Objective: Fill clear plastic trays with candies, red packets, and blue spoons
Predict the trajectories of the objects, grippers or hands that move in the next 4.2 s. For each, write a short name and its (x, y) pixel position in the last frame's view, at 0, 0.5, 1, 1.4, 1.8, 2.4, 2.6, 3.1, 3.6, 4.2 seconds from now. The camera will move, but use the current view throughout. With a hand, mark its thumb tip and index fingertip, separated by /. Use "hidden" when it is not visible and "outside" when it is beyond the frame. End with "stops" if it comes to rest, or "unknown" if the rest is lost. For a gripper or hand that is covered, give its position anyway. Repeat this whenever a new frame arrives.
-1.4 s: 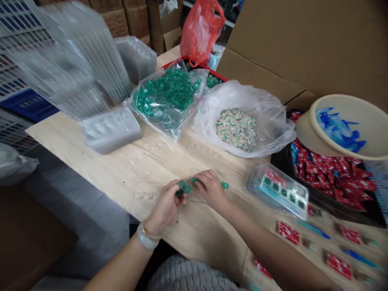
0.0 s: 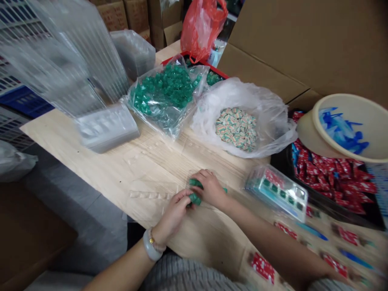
handful of green candies: (194, 198) (174, 204) (167, 200) (171, 194) (145, 196) (154, 205) hidden hidden hidden hidden
left hand: (192, 200)/(196, 200) (173, 202)/(175, 202) (165, 198)/(168, 197) (172, 193)/(175, 192) (146, 197)/(148, 193) (152, 207)/(158, 201) (148, 206)/(154, 192) (153, 204)/(157, 196) (153, 204)/(158, 196) (193, 188)/(196, 187)
right hand: (191, 187)/(191, 179) (189, 184)/(188, 186) (195, 183)/(193, 184) (181, 192)/(176, 187) (173, 196)/(170, 193) (162, 206)/(160, 198) (161, 202)/(160, 197) (165, 201)/(161, 197) (161, 205)/(160, 203) (193, 199)/(188, 188)

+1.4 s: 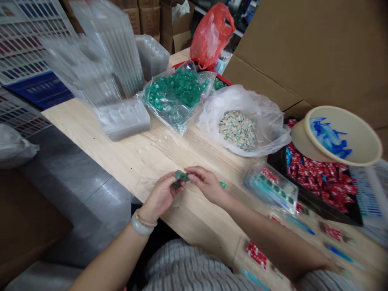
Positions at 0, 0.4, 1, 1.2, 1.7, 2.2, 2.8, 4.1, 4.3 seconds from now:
handful of green candies: (180, 178) (157, 179) (164, 187) hidden hidden hidden hidden hidden hidden
left hand: (181, 177)/(184, 176) (158, 180)/(159, 177) (163, 188)/(168, 184) (158, 188)/(164, 177) (162, 189)/(165, 183) (162, 189)/(165, 183) (198, 177)/(200, 177) stops
right hand: (189, 177)/(184, 173) (181, 182)/(178, 179) (172, 188)/(170, 182) (170, 186)/(168, 183) (172, 187)/(169, 183) (168, 191)/(167, 189) (196, 189)/(192, 179) (199, 190)/(195, 181) (199, 192)/(193, 186)

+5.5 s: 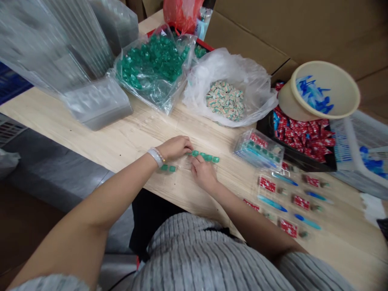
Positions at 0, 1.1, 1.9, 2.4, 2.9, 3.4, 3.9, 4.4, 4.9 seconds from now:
green square candy: hidden (164, 147) (151, 137) (147, 155) (148, 178) (149, 171) (150, 166) stops
handful of green candies: hidden hidden hidden hidden hidden hidden hidden (131, 55) (116, 74)
left hand: (191, 151)/(192, 152) (172, 148)/(175, 145) (150, 138)/(150, 134) (145, 152)/(146, 157) (145, 171)/(147, 172) (145, 177)/(148, 165) (145, 173)/(149, 158) (133, 62)/(131, 59) (115, 67)/(117, 68)
right hand: (193, 165)/(189, 156) (192, 163)/(190, 165) (212, 2)/(213, 10) (154, 157)/(145, 154) (154, 180)/(148, 177) (155, 169)/(149, 170) (167, 140)/(164, 135) (139, 53)/(132, 52) (147, 78)/(138, 77)

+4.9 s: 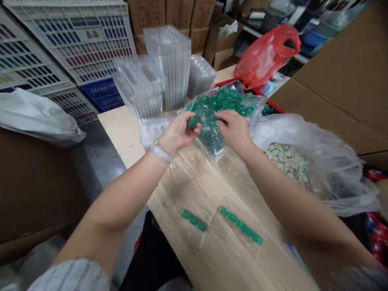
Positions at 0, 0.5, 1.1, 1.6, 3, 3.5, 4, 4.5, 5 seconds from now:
handful of green candies: (194, 121) (164, 208) (167, 210) (160, 210) (174, 185) (170, 179) (162, 176) stops
left hand: (196, 116)/(197, 118) (168, 210)/(170, 204) (170, 212)/(174, 204) (165, 213)/(170, 203) (175, 179)/(176, 176) (169, 178)/(172, 175) (166, 174)/(169, 170) (172, 174)/(175, 170) (167, 180)/(172, 176)
right hand: (216, 128)/(208, 124) (180, 212)/(173, 206) (178, 218)/(176, 209) (180, 210)/(175, 208) (177, 191)/(169, 182) (173, 184)/(169, 175) (173, 171)/(175, 171) (173, 171)/(175, 172) (175, 166)/(172, 167)

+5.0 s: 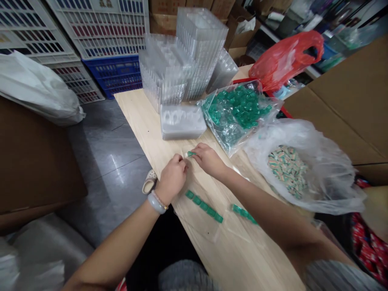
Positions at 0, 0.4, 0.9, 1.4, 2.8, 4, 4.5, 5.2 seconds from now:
handful of green candies: (183, 164) (182, 162) (182, 162) (200, 164) (198, 156) stops
green square candy: hidden hidden hidden hidden hidden (228, 109) (215, 154) (202, 157)
left hand: (186, 167)/(190, 165) (186, 166)/(189, 169) (186, 157)/(190, 156) (188, 146)/(205, 146) (194, 160)/(202, 150) (231, 118)/(227, 118) (216, 153)/(218, 153) (200, 159)/(207, 150)
right hand: (194, 155)/(190, 156) (188, 155)/(188, 156) (192, 159)/(192, 150) (200, 169)/(197, 159) (198, 160)/(197, 153) (225, 155)/(221, 153) (216, 160)/(213, 150) (206, 163)/(204, 155)

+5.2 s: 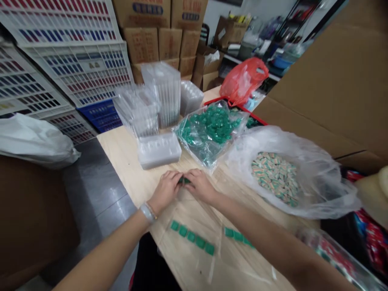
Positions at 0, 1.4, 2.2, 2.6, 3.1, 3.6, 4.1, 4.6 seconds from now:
left hand: (179, 183)/(185, 173) (195, 133)/(203, 128) (189, 184)/(198, 180) (187, 188)/(197, 183) (187, 188)/(197, 184) (188, 189)/(198, 185) stops
right hand: (186, 186)/(184, 178) (204, 180)/(200, 177) (201, 185)/(196, 184) (202, 184)/(198, 182) (201, 187)/(196, 186) (202, 187)/(196, 185) (201, 188)/(198, 189) (197, 196)/(199, 188)

